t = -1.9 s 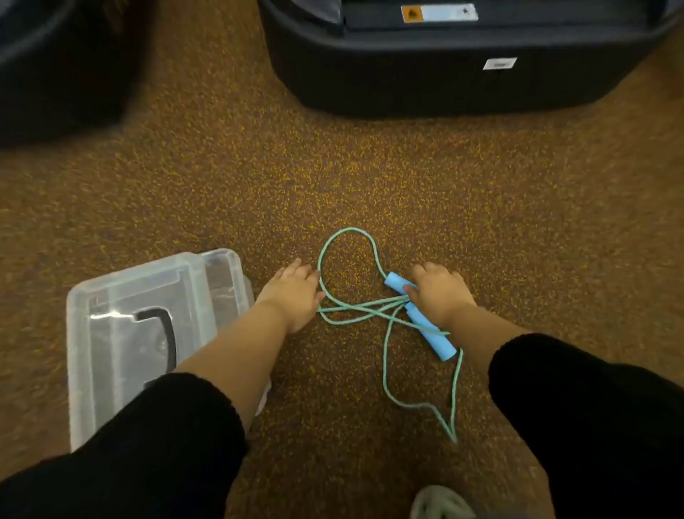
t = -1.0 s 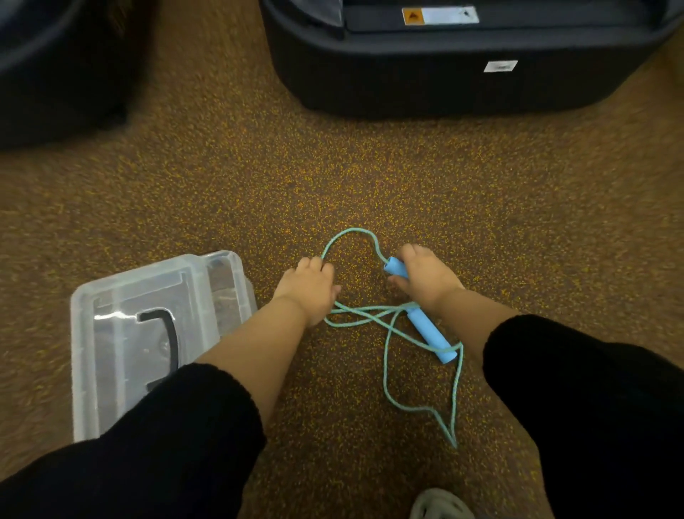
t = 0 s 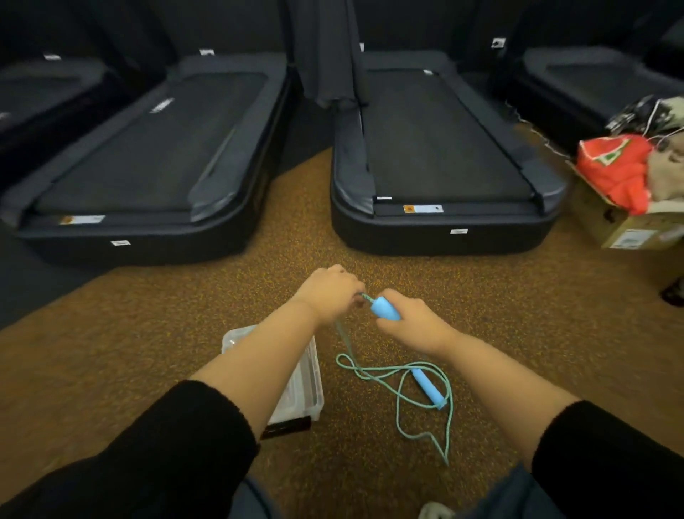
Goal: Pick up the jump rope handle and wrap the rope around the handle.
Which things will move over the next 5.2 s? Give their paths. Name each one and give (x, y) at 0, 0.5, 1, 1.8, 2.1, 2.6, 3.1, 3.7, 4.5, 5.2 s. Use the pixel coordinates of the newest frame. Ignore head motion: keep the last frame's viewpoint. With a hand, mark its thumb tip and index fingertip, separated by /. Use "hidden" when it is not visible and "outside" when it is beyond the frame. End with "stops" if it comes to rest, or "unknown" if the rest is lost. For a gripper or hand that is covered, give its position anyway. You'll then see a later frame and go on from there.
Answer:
green jump rope with blue handles: (386, 311) (402, 354) (419, 340) (419, 278) (405, 323) (432, 385) (435, 343) (433, 273) (402, 322) (404, 360)
left hand: (360, 294)/(361, 294) (323, 275)/(339, 277) (351, 269)/(369, 267) (381, 326)/(359, 338) (385, 346)/(354, 341) (385, 303)/(354, 305) (372, 234)/(355, 274) (376, 283)/(379, 315) (362, 325)/(345, 341) (350, 290)/(334, 304)
right hand: (373, 321)/(380, 314) (342, 348)/(373, 348) (417, 417)/(347, 317) (382, 287)/(358, 258) (377, 323)/(343, 312) (391, 384)/(311, 354) (395, 352)/(343, 326) (388, 263)/(327, 222) (372, 315)/(344, 308) (358, 339)/(290, 340)

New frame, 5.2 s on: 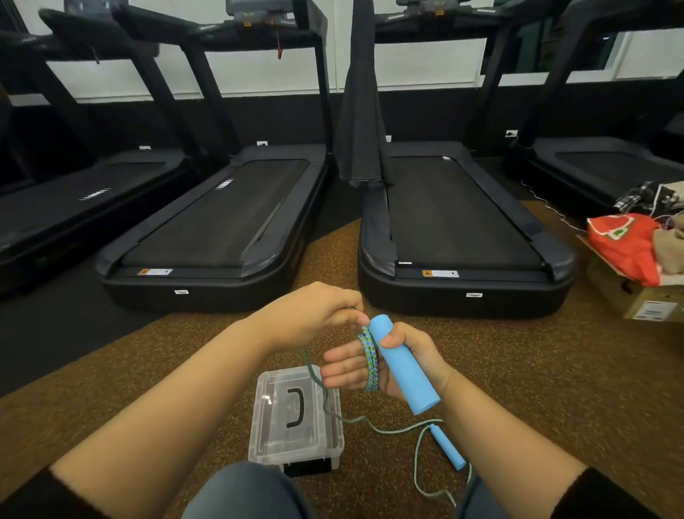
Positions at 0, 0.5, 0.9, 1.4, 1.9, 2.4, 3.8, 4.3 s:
green jump rope with blue handles: (400, 362) (415, 342) (422, 322) (424, 324) (415, 349) (406, 367) (422, 330) (419, 318)
left hand: (368, 319)/(357, 329) (359, 305)/(365, 332) (369, 358)/(365, 366) (392, 365)/(388, 369) (401, 364)/(390, 374) (382, 334)/(376, 342) (372, 351)/(382, 353) (384, 359)/(385, 368)
right hand: (371, 347)/(326, 355) (396, 316)/(343, 309) (404, 295)/(347, 290) (407, 299)/(362, 294) (393, 332)/(355, 327) (376, 347)/(346, 356) (399, 304)/(345, 316) (398, 294)/(348, 293)

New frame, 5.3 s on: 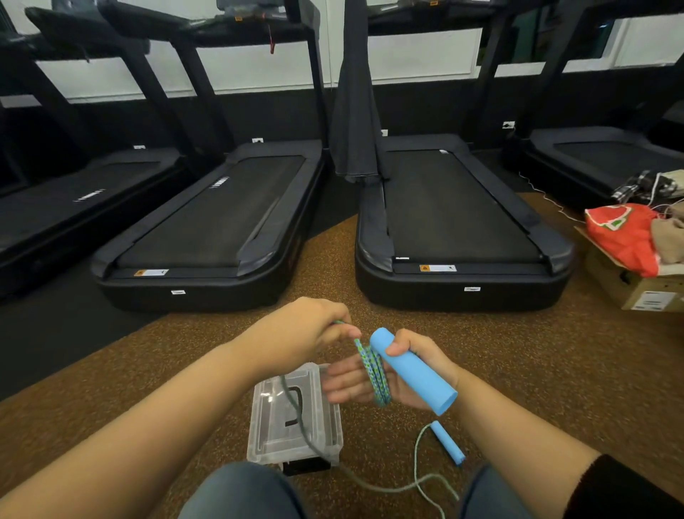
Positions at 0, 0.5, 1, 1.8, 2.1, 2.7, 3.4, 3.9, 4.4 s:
green jump rope with blue handles: (407, 369) (414, 367) (415, 338) (413, 309) (406, 318) (394, 353) (407, 377) (420, 355) (415, 318)
left hand: (362, 329)/(349, 334) (358, 316)/(347, 335) (351, 336)/(367, 335) (372, 358)/(370, 366) (381, 363)/(364, 368) (371, 354)/(364, 356) (358, 329)/(354, 336) (362, 321)/(362, 344) (370, 332)/(376, 337)

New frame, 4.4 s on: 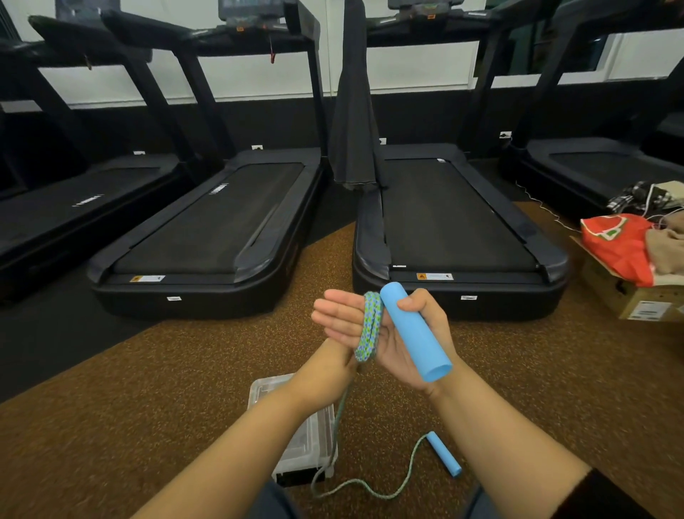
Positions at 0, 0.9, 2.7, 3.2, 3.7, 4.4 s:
green jump rope with blue handles: (408, 330) (408, 320) (415, 389) (415, 361) (416, 336) (407, 325)
left hand: (364, 342)/(370, 348) (380, 370)/(372, 378) (381, 342)/(362, 361) unknown
right hand: (375, 302)/(325, 305) (389, 296)/(346, 296) unknown

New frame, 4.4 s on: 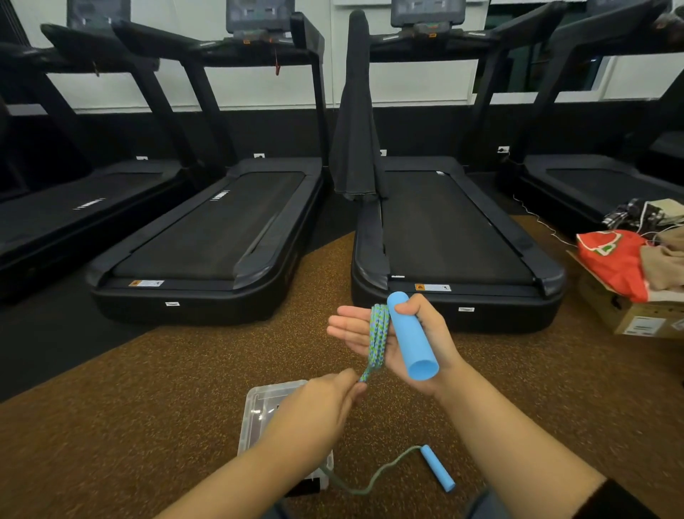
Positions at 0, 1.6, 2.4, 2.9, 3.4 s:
green jump rope with blue handles: (406, 335) (410, 403) (432, 362) (417, 360) (426, 360)
left hand: (369, 381)/(358, 393) (360, 361)/(349, 377) (365, 374)/(382, 394) (399, 391)/(381, 396) (374, 411)/(349, 412)

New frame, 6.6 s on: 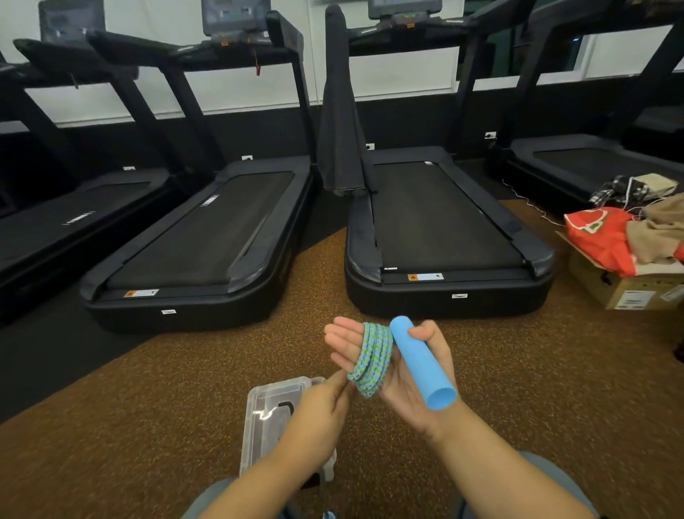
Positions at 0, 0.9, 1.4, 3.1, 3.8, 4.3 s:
green jump rope with blue handles: (413, 360) (391, 351) (389, 373) (395, 328) (388, 323) (381, 318)
left hand: (355, 381)/(372, 389) (360, 368)/(361, 387) (363, 343)/(357, 355) (341, 312)/(346, 321) (347, 329)/(355, 340) (356, 340)/(359, 358)
right hand: (384, 329)/(334, 328) (377, 326)/(336, 320) (375, 364)/(350, 357) (378, 314)/(332, 290) (366, 316)/(323, 290) (361, 316)/(326, 295)

